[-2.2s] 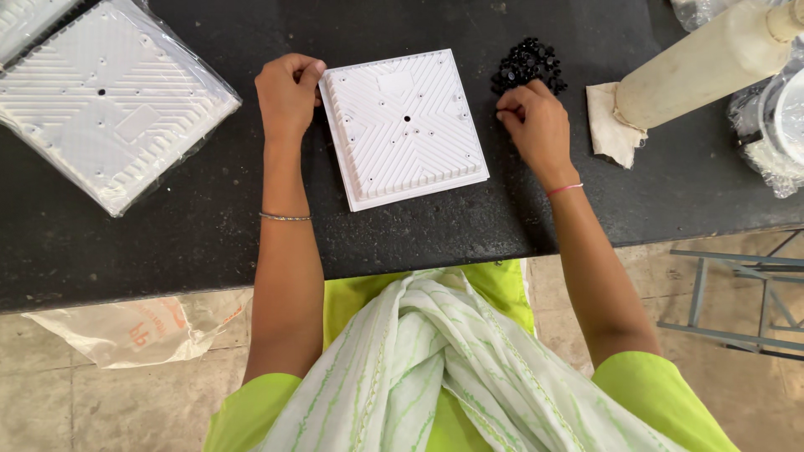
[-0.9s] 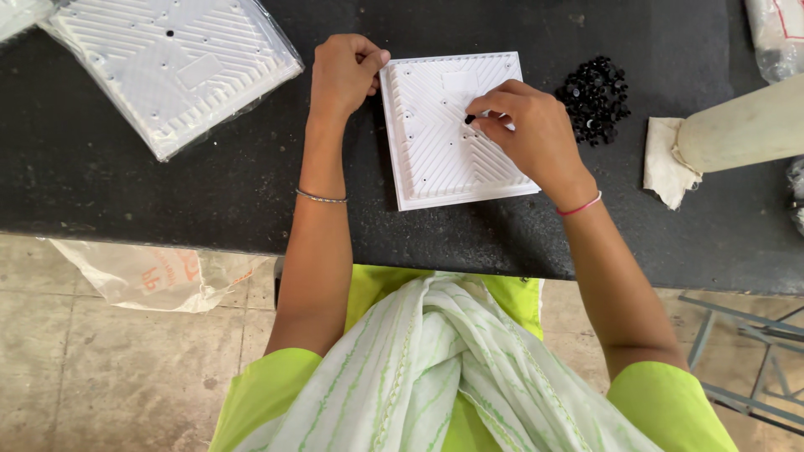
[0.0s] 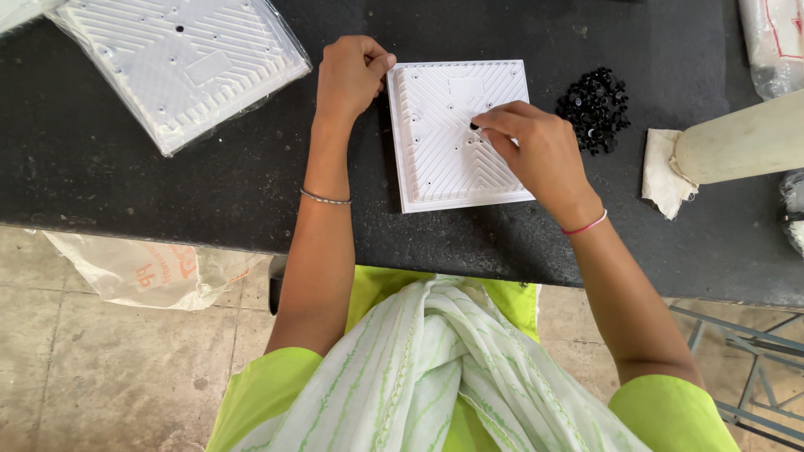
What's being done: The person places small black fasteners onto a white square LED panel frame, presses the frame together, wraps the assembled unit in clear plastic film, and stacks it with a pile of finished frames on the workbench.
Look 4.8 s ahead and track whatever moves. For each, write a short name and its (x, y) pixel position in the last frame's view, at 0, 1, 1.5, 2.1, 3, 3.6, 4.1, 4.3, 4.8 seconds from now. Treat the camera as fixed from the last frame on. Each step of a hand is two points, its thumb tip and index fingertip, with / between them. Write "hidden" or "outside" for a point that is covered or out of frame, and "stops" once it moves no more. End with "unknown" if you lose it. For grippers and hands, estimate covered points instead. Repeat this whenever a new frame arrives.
white square LED panel frame: (465, 131) (465, 131) (470, 125) (490, 136) (487, 136) (450, 61) (473, 69) (478, 65) outside
white square LED panel frame: hidden hidden (463, 139) (463, 139) (458, 136) (434, 72) (442, 66) (450, 71) (450, 71)
small black fastener: (474, 126) (470, 122) (471, 122) (493, 132) (490, 130) (451, 52) (473, 64) (478, 60) (516, 24)
left hand: (389, 56)/(387, 61) (382, 54)/(379, 60) (399, 67)/(376, 42) (413, 59)/(404, 64) (396, 76)/(385, 58) (373, 29)/(361, 30) (393, 34)/(379, 26) (412, 37)/(389, 14) (405, 13)/outside
right hand: (488, 133)/(479, 122) (517, 139)/(484, 121) (545, 152)/(536, 139) (512, 152)/(511, 130) (550, 161)/(547, 145) (521, 76)/(512, 73) (547, 79)/(529, 87) (537, 90)/(529, 83) (564, 74)/(585, 42)

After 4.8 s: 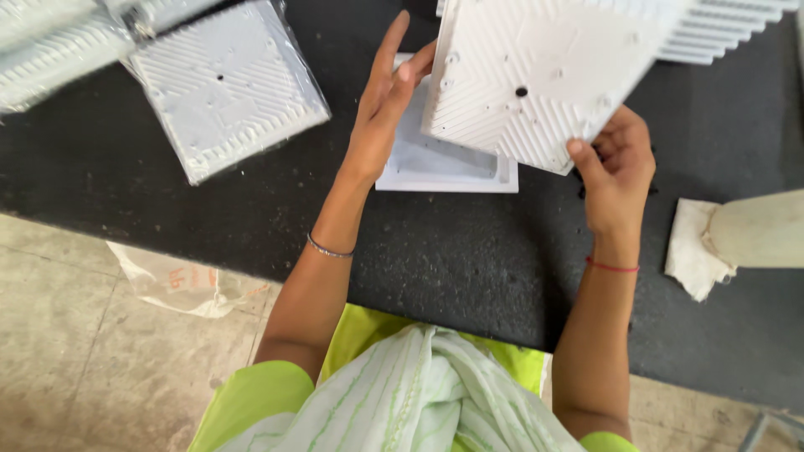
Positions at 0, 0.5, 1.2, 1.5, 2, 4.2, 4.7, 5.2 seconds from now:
white square LED panel frame: (540, 73) (455, 135) (461, 83) (458, 83) (461, 84) outside hidden hidden
small black fastener: (521, 92) (453, 133) (458, 88) (454, 89) (457, 90) hidden hidden hidden
left hand: (406, 79)/(401, 20) (360, 52)/(415, 68) (383, 84)/(404, 49) (363, 57)/(400, 52) (353, 49)/(412, 48) (275, 30)/outside (274, 30)/outside (317, 36)/(358, 24)
right hand: (573, 141)/(597, 111) (544, 156)/(531, 156) (553, 132)/(535, 113) (527, 153)/(526, 110) (527, 161)/(528, 110) outside outside unknown

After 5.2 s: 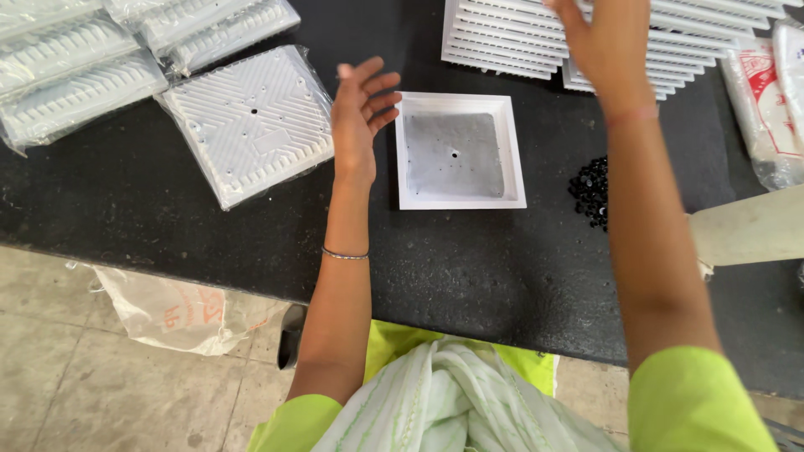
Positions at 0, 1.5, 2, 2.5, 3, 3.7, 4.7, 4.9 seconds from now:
white square LED panel frame: (459, 152) (479, 130) (481, 131) (477, 136) (474, 143) (473, 172) (482, 185) (482, 185)
left hand: (351, 76)/(381, 67) (415, 120)/(420, 82) (418, 109)/(417, 86) (403, 93)/(404, 99) (392, 92)/(396, 93) (403, 113)/(405, 109) (477, 153)/(471, 151) (479, 161)/(474, 159)

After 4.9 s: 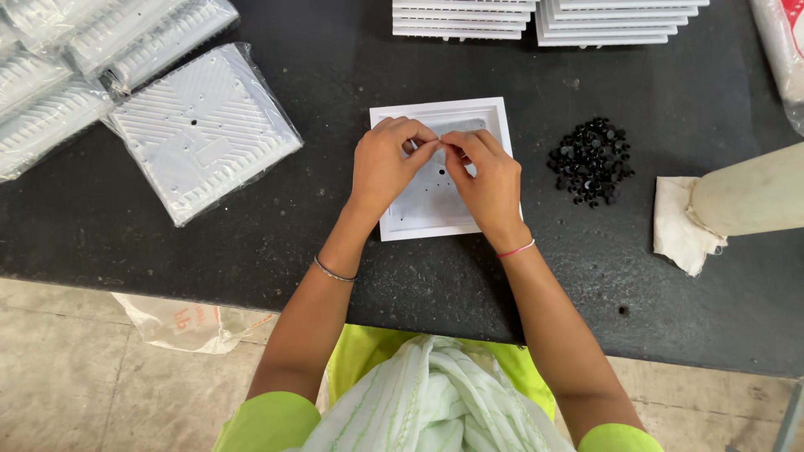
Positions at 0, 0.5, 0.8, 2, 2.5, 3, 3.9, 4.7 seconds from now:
white square LED panel frame: (443, 169) (443, 169) (443, 169) (443, 169) (443, 169) (443, 169) (453, 166) (447, 119)
left hand: (436, 144)/(430, 143) (432, 152)/(426, 153) (433, 156)/(425, 157) (380, 105)/(371, 100) (343, 117)/(346, 88) (353, 152)/(363, 132) (373, 168)/(380, 148) (369, 94)/(386, 99)
right hand: (447, 150)/(447, 135) (443, 156)/(444, 148) (441, 158)/(442, 153) (526, 113)/(531, 112) (534, 127)/(537, 111) (527, 148)/(524, 122) (526, 164)/(516, 155) (515, 130)/(506, 125)

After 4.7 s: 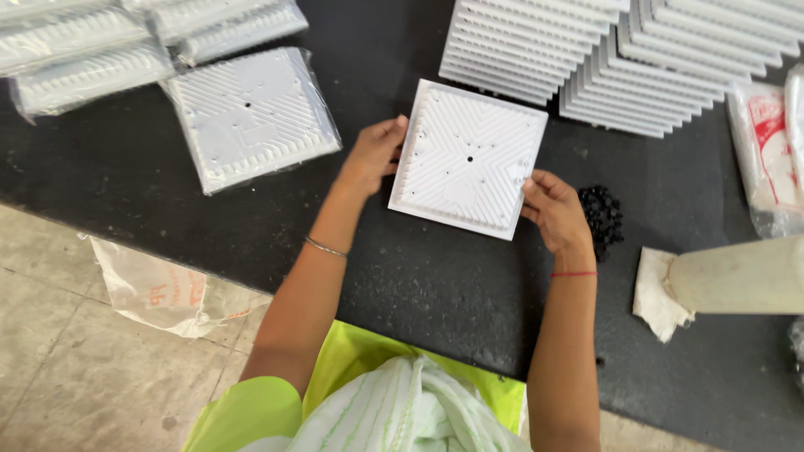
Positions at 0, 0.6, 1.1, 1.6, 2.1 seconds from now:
white square LED panel frame: (470, 158) (477, 146) (489, 179) outside outside
left hand: (406, 120)/(418, 128) (412, 103)/(427, 111) (441, 132)/(453, 134) (344, 75)/(367, 67) (339, 72)/(365, 75)
right hand: (527, 181)/(519, 175) (583, 144)/(592, 124) (527, 194)/(523, 175) (635, 40)/outside outside

